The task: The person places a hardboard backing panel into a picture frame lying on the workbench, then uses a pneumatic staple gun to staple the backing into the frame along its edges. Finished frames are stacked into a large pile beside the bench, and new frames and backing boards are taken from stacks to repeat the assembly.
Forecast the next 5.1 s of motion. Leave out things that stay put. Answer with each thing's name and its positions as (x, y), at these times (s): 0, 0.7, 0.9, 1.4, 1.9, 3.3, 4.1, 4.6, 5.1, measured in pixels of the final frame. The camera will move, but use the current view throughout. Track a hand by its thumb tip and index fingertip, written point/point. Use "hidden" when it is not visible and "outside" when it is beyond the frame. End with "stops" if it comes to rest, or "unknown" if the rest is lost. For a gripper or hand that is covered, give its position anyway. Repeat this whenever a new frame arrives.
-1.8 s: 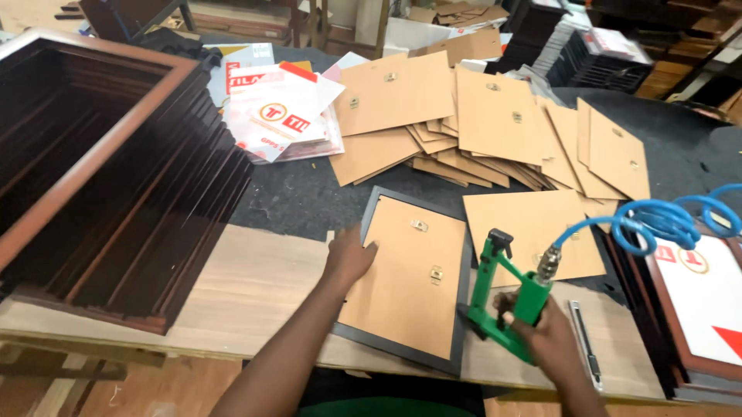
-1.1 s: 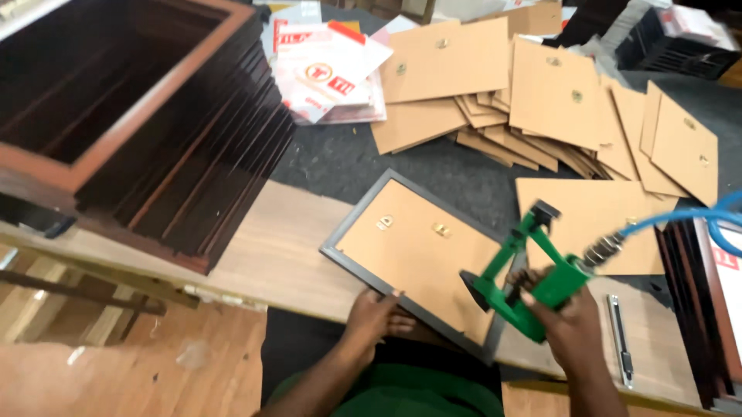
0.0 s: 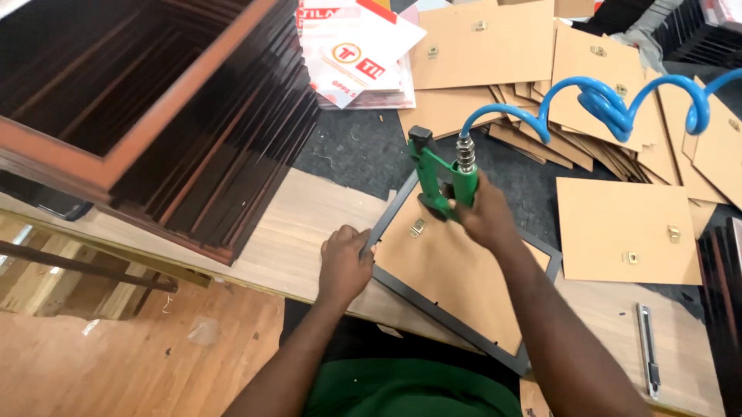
green pneumatic staple gun: (442, 181) (528, 243) (564, 268) (568, 267) (482, 270) (497, 152) (706, 357) (519, 264) (424, 231)
wooden picture frame with backing: (461, 269) (455, 269) (447, 260) (449, 243) (490, 254) (491, 242) (479, 249) (451, 254) (464, 258)
left hand: (372, 251)/(372, 233) (388, 221)/(377, 205) (380, 206)/(376, 203) (401, 274)/(399, 279) (417, 287)/(422, 268) (415, 274)/(425, 248) (459, 167)/(461, 164) (380, 215)/(374, 208) (362, 246)/(369, 234)
right hand: (450, 204)/(462, 176) (522, 267)/(536, 243) (560, 290)/(579, 267) (563, 290)/(582, 268) (491, 296)/(490, 273) (504, 173)/(508, 152) (690, 377)/(715, 356) (517, 284)/(528, 262) (428, 255)/(432, 230)

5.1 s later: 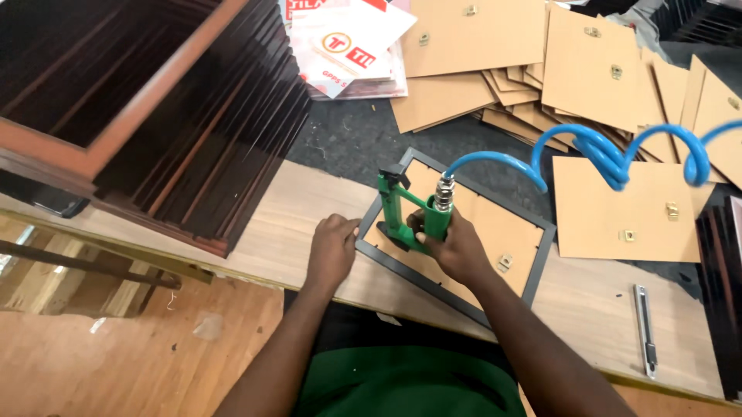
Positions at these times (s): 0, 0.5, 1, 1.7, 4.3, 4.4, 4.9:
green pneumatic staple gun: (414, 215) (437, 151) (502, 192) (570, 280) (660, 329) (660, 329) hidden
wooden picture frame with backing: (456, 241) (453, 243) (451, 237) (414, 218) (471, 256) (481, 245) (483, 197)
left hand: (353, 234)/(360, 221) (350, 233)/(359, 220) (355, 222)/(354, 217) (360, 174)/(338, 176) (299, 240)/(304, 230) (310, 243)/(319, 233) (332, 248)/(337, 235)
right hand: (418, 239)/(422, 214) (443, 175)/(452, 146) (505, 211)/(510, 186) (567, 276)/(562, 264) outside outside outside

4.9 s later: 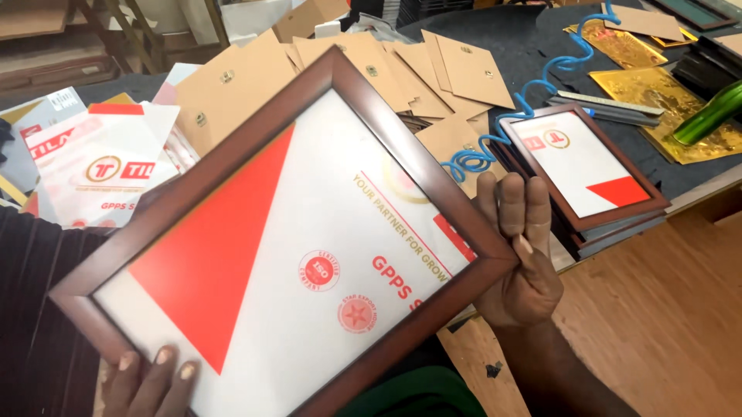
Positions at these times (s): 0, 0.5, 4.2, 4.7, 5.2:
green pneumatic staple gun: (440, 293) (440, 293) (440, 293) (440, 293) (404, 269)
wooden picture frame with backing: (284, 255) (284, 267) (565, 162) (552, 176) (552, 176)
left hand: (193, 376)/(188, 362) (190, 366)/(210, 357) unknown
right hand: (521, 241)/(535, 180) (470, 237)/(446, 199) (525, 199)/(526, 173) (483, 230)/(482, 211) (397, 311)/(392, 294)

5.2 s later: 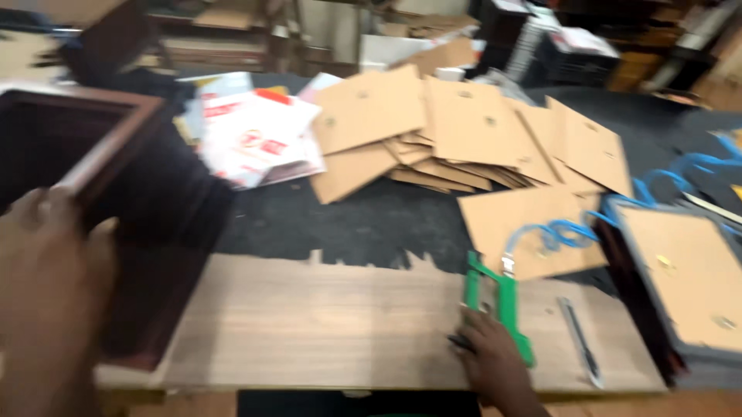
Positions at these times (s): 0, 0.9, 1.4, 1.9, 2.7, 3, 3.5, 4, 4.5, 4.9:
brown wooden picture frame: hidden (324, 211) (342, 287) (342, 287) (343, 291) (341, 285) (340, 287) (343, 284) (355, 280) (406, 279)
plastic glazing sheet with printed film: (255, 137) (255, 137) (255, 137) (313, 87) (355, 288) (342, 283) (341, 281) (341, 283) (352, 277) (400, 279)
right hand: (459, 353)/(459, 334) (480, 337)/(480, 323) (505, 355)/(499, 341) (500, 354)/(495, 341) (388, 304)/(394, 286) (376, 299)/(385, 274) (374, 298)/(383, 268) (388, 291)/(405, 273) (399, 287)/(414, 262) (462, 309)/(491, 274)

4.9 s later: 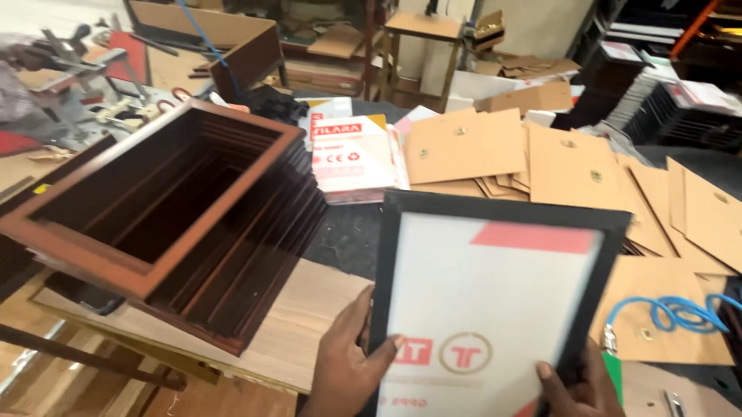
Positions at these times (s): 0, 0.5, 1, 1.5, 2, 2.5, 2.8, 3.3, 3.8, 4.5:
brown wooden picture frame: (487, 324) (506, 322) (498, 332) (453, 325) (455, 324) (486, 314) (492, 293) (484, 285) (518, 335) (496, 357)
plastic glazing sheet with printed film: (485, 324) (503, 324) (496, 331) (457, 325) (458, 324) (488, 313) (494, 293) (485, 285) (519, 335) (498, 357)
left hand: (398, 338)/(372, 285) (408, 347)/(386, 292) (407, 347)/(386, 291) (391, 339)/(373, 293) (390, 337)/(368, 290) (429, 282)/(425, 254) (435, 266)/(434, 245) (423, 261)/(418, 240) (438, 288)/(446, 283) (420, 308)/(408, 279)
right hand: (545, 369)/(582, 338) (560, 368)/(588, 339) (558, 380)/(588, 351) (552, 398)/(598, 369) (550, 393)/(595, 361) (569, 355)/(590, 314) (576, 337)/(587, 291) (569, 331)/(595, 277) (641, 344)/(659, 358) (620, 373)/(629, 366)

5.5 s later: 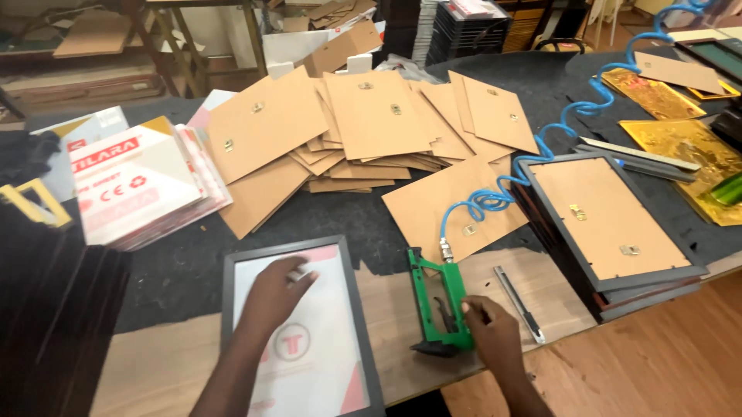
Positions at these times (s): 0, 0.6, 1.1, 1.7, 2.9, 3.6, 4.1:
green pneumatic staple gun: (439, 305) (447, 301) (437, 307) (439, 325) (444, 322) (312, 349) (304, 362)
brown wooden picture frame: (296, 336) (296, 336) (296, 336) (273, 349) (291, 339) (296, 339) (299, 341)
hardboard backing panel with hangers: (454, 211) (482, 203) (386, 149) (272, 374) (280, 349) stops
left hand: (314, 276)/(303, 261) (427, 193)/(413, 186) (311, 191)/(303, 188) (204, 406)/(197, 379) outside/(228, 378) (249, 415)/(225, 372) outside/(239, 393)
right hand: (464, 308)/(464, 301) (467, 318)/(468, 308) (459, 306)/(458, 297) (343, 338)/(342, 306) (452, 322)/(458, 322) (334, 363)/(332, 338) (334, 374)/(327, 354)

